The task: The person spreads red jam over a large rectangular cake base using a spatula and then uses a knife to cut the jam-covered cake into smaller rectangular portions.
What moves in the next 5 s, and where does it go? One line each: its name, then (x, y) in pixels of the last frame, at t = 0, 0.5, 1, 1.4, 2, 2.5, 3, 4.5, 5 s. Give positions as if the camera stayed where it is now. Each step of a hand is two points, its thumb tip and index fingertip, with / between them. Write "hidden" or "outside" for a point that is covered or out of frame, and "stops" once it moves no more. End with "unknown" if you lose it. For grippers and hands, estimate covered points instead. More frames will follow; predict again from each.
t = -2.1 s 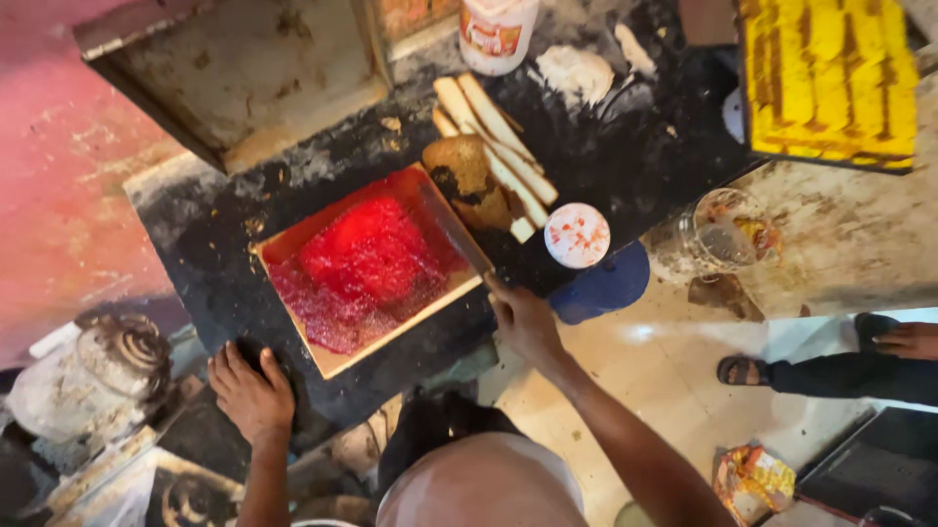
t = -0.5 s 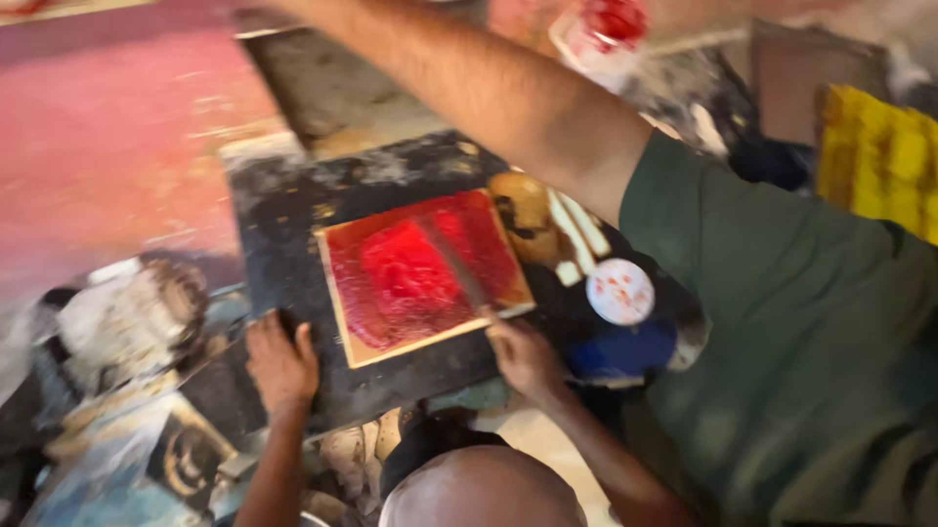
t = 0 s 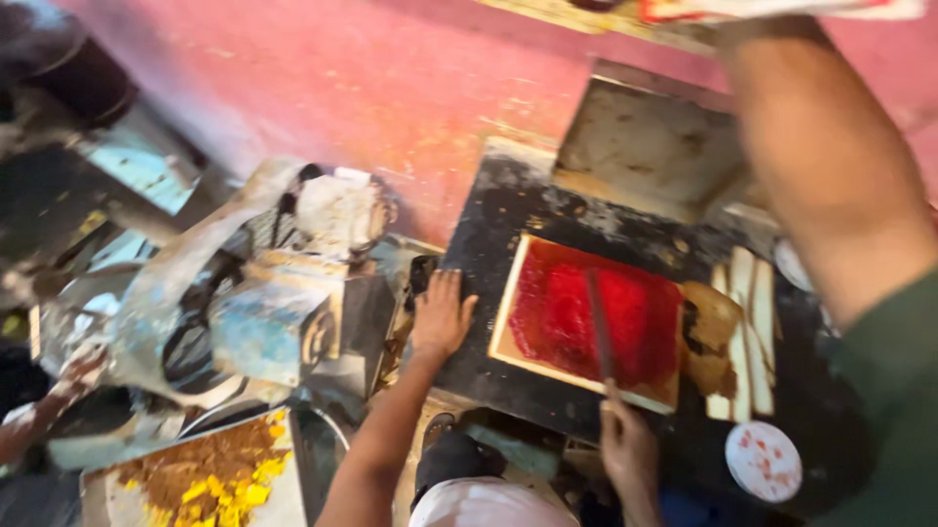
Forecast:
long metal spatula with wooden handle: (608, 373) (604, 366) (559, 351) (569, 351) (564, 333) (577, 331) (596, 325) (608, 391) (612, 407)
right hand: (606, 405)/(611, 382) (599, 396)/(609, 374) (546, 363)/(559, 349) (556, 376)/(570, 351) (558, 351)/(566, 324) (574, 357)/(582, 335) (598, 351)/(598, 327) (610, 427)/(617, 401) (606, 440)/(623, 418)

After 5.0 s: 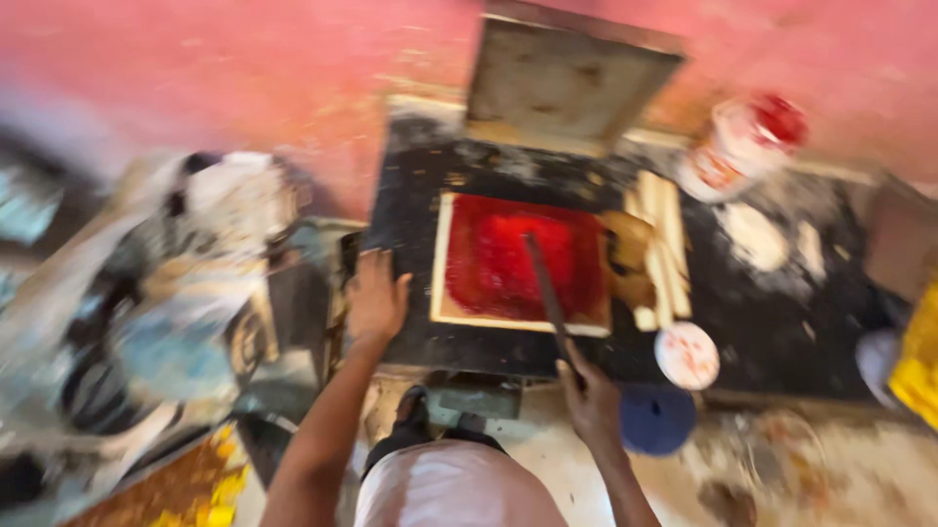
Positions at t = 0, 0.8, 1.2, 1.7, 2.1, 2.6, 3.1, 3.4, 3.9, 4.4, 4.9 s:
long metal spatula with wooden handle: (560, 334) (529, 358) (527, 352) (530, 339) (546, 342) (596, 345) (606, 312) (624, 302) (623, 282) (621, 273) (596, 276)
left hand: (406, 275)/(382, 249) (411, 265)/(390, 239) (413, 262)/(393, 237) (416, 262)/(395, 236) (417, 260)/(397, 235) (415, 260)/(394, 235) (420, 260)/(396, 236) (418, 263)/(392, 238) stops
right hand: (562, 365)/(572, 340) (529, 398)/(533, 366) (523, 392)/(529, 359) (528, 386)/(534, 349) (545, 381)/(549, 360) (585, 384)/(596, 353) (598, 354)/(606, 325) (606, 332)/(614, 308) (610, 318)/(617, 297) (612, 308)/(618, 287) (598, 302)/(596, 282)

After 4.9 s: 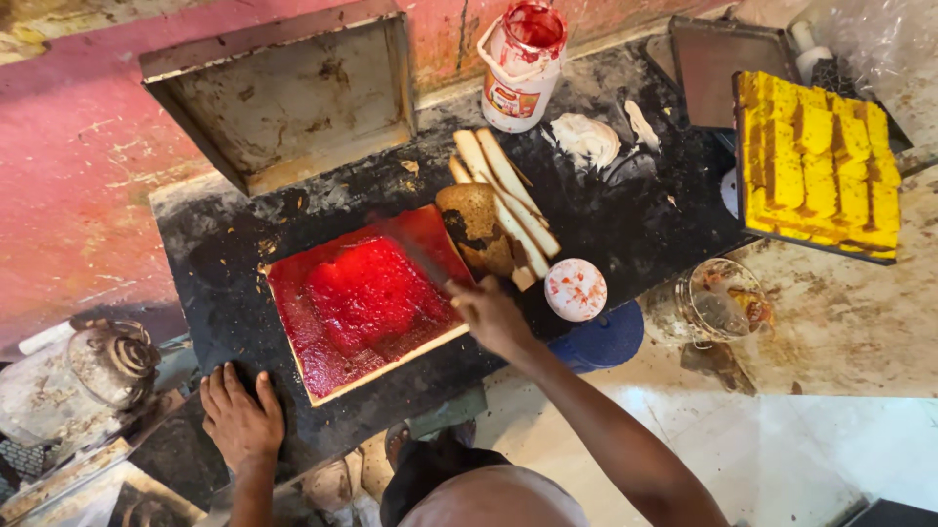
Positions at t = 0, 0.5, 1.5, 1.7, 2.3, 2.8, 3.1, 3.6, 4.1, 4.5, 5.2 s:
long metal spatula with wooden handle: (446, 284) (461, 297) (475, 291) (450, 303) (453, 274) (442, 335) (428, 335) (409, 395) (528, 199) (559, 64) (650, 236)
left hand: (265, 375)/(225, 364) (264, 375)/(225, 365) (266, 370)/(226, 360) (266, 370)/(226, 360) (264, 374)/(225, 364) (262, 370)/(226, 359) (262, 370)/(227, 358) (260, 369)/(226, 354) (263, 371)/(226, 357) (262, 383)/(224, 375) (330, 274)/(310, 257)
right hand: (460, 308)/(450, 289) (473, 328)/(462, 303) (477, 327)/(475, 301) (464, 315)/(461, 291) (456, 309)/(447, 287) (464, 380)/(455, 350) (445, 370)/(439, 343) (434, 391)/(404, 392) (549, 220)/(519, 235) (555, 100)/(564, 65) (659, 262)/(656, 232)

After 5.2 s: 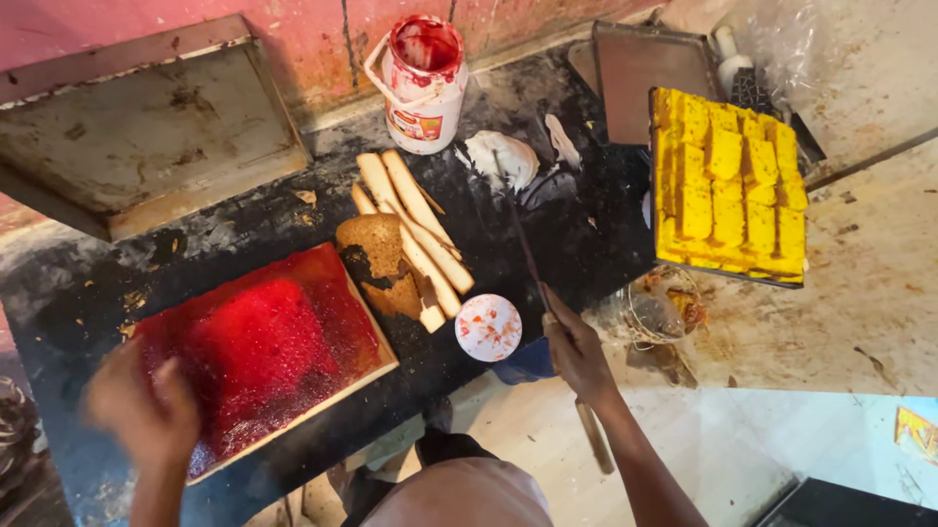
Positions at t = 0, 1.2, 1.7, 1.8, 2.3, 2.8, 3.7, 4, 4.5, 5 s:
long metal spatula with wooden handle: (539, 290) (567, 296) (572, 294) (571, 292) (562, 304) (447, 371) (185, 453) (215, 432) (332, 363) (343, 277)
white plastic jam jar with handle: (424, 86) (416, 94) (405, 105) (407, 116) (406, 170) stops
left hand: (178, 360)/(152, 343) (415, 92)/(373, 32) (404, 70)/(398, 62) (410, 74)/(401, 63) (414, 83)/(414, 76) (229, 213)/(224, 194) (112, 474)/(67, 457) (117, 470)/(72, 453) (125, 467)/(80, 448) (146, 455)/(100, 437)
right hand: (547, 319)/(546, 284) (574, 345)/(572, 311) (580, 340)/(578, 308) (580, 338)/(578, 304) (571, 347)/(569, 311) (464, 406)/(458, 371) (211, 498)/(187, 457) (242, 472)/(213, 435) (356, 399)/(332, 366) (390, 322)/(360, 287)

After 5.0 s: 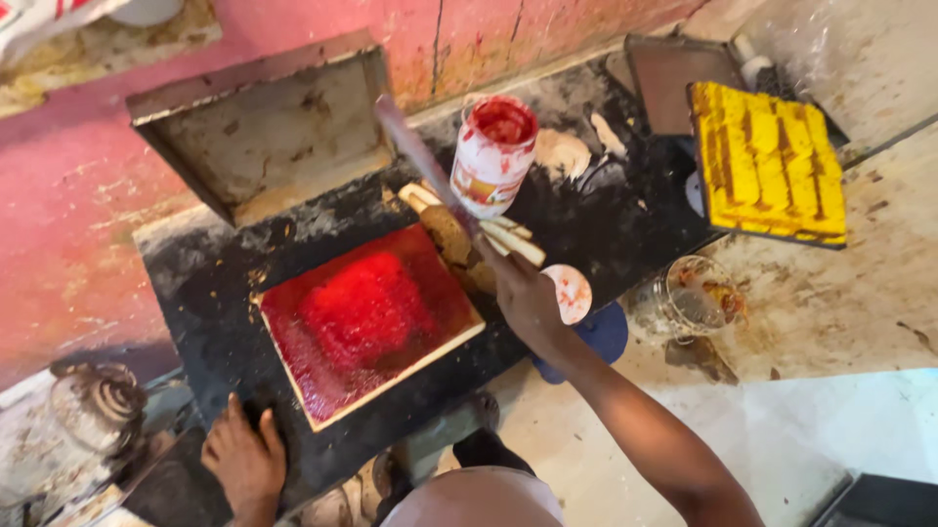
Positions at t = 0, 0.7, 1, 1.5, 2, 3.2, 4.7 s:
long metal spatula with wooden handle: (469, 227) (560, 289) (486, 322) (402, 351) (351, 407) (433, 351) (443, 368)
right hand: (504, 268)/(487, 231) (564, 303)/(559, 273) (502, 359)/(498, 325) (413, 377)/(407, 344) (372, 435)/(362, 406) (472, 388)/(459, 370) (466, 400)/(455, 366)

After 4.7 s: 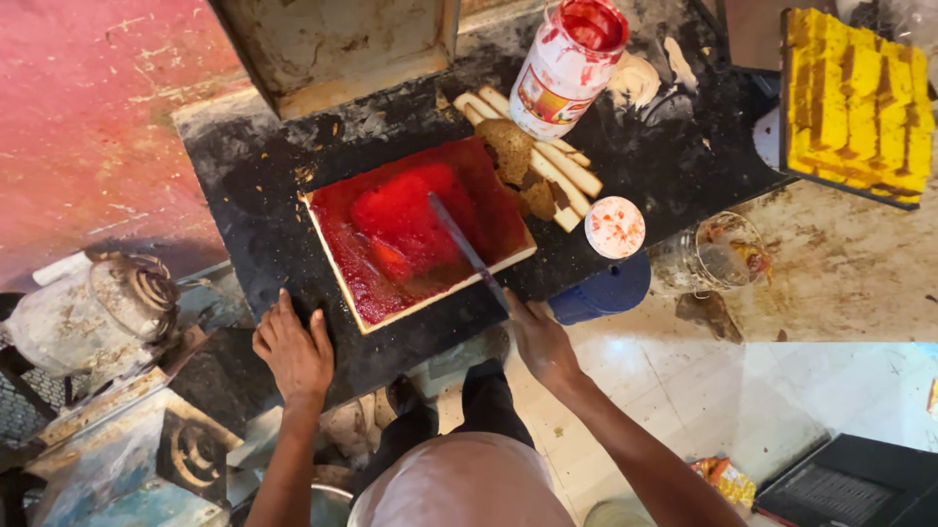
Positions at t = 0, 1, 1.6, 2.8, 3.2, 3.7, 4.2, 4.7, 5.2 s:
long metal spatula with wooden handle: (495, 290) (465, 313) (501, 243) (529, 257) (537, 246) (532, 235) (513, 204) (531, 295) (501, 314)
right hand: (516, 323)/(508, 289) (495, 339)/(485, 317) (508, 274)/(493, 249) (537, 294)/(530, 265) (546, 282)/(542, 254) (534, 270)/(532, 243) (515, 234)/(513, 209) (543, 327)/(542, 297) (515, 353)/(513, 328)

